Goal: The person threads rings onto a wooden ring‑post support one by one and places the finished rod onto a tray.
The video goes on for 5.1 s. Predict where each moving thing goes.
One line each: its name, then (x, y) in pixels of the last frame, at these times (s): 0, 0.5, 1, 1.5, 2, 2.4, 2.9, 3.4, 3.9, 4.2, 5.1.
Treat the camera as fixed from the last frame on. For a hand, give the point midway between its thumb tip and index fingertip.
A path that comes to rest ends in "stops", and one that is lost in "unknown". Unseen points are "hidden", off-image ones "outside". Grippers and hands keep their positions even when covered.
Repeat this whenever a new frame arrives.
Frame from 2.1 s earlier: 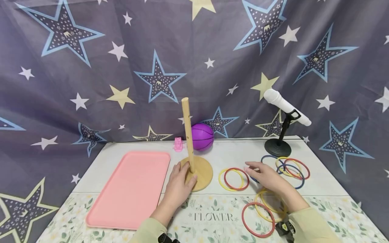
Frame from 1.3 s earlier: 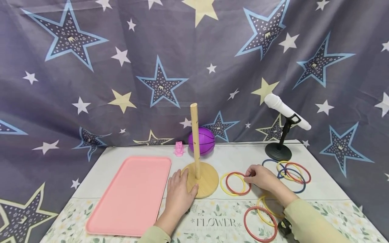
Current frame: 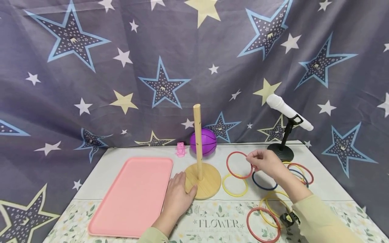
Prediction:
red plastic ring: (239, 165) (236, 143) (229, 125) (217, 114) (202, 116) (201, 121) (200, 131) (200, 143) (202, 152) (201, 158) (203, 172)
right hand: (242, 159) (241, 138) (235, 121) (225, 111) (212, 113) (209, 118) (208, 127) (207, 138) (207, 147) (206, 152) (207, 163)

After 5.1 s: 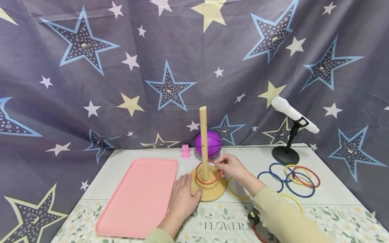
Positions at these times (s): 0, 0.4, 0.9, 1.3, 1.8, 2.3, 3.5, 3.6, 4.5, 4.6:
right hand: (211, 165) (211, 170) (211, 172) (215, 170) (231, 166) (241, 167) (242, 174) (242, 174) (242, 177) (242, 178)

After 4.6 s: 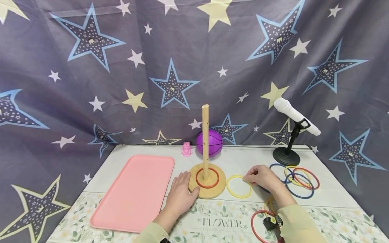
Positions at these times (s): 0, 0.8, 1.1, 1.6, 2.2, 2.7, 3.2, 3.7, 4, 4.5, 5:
yellow plastic ring: (239, 186) (239, 186) (240, 187) (239, 185) (239, 178) (235, 166) (233, 151) (230, 135) (226, 128) (218, 117) (209, 116)
right hand: (242, 177) (242, 179) (242, 179) (241, 177) (241, 170) (238, 160) (238, 146) (237, 131) (234, 123) (226, 114) (218, 113)

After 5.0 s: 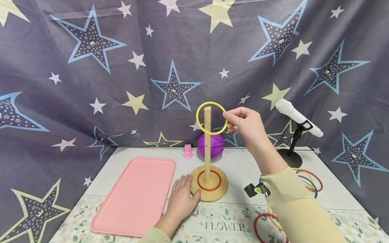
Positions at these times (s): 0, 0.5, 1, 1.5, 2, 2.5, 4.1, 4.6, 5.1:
yellow plastic ring: (211, 118) (209, 127) (207, 138) (206, 150) (207, 160) (207, 169) (209, 178) stops
right hand: (220, 115) (217, 124) (215, 135) (213, 145) (212, 154) (212, 163) (215, 173) (216, 172) (226, 170)

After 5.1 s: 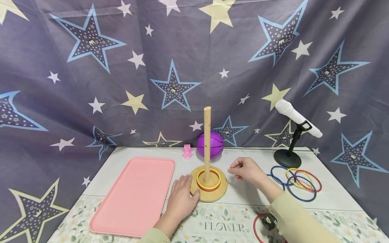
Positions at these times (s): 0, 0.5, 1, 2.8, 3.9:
red plastic ring: (270, 230) (270, 230) (270, 230) (273, 227) (251, 175)
right hand: (226, 170) (238, 176) (247, 185) (258, 215) (252, 164)

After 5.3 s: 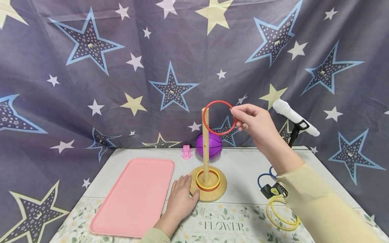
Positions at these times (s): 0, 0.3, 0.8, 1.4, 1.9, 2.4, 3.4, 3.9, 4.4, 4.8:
red plastic ring: (219, 118) (213, 115) (209, 123) (208, 137) (207, 149) (207, 158) (209, 173) (209, 177) stops
right hand: (227, 112) (221, 110) (216, 118) (214, 131) (212, 143) (212, 151) (213, 167) (212, 170) stops

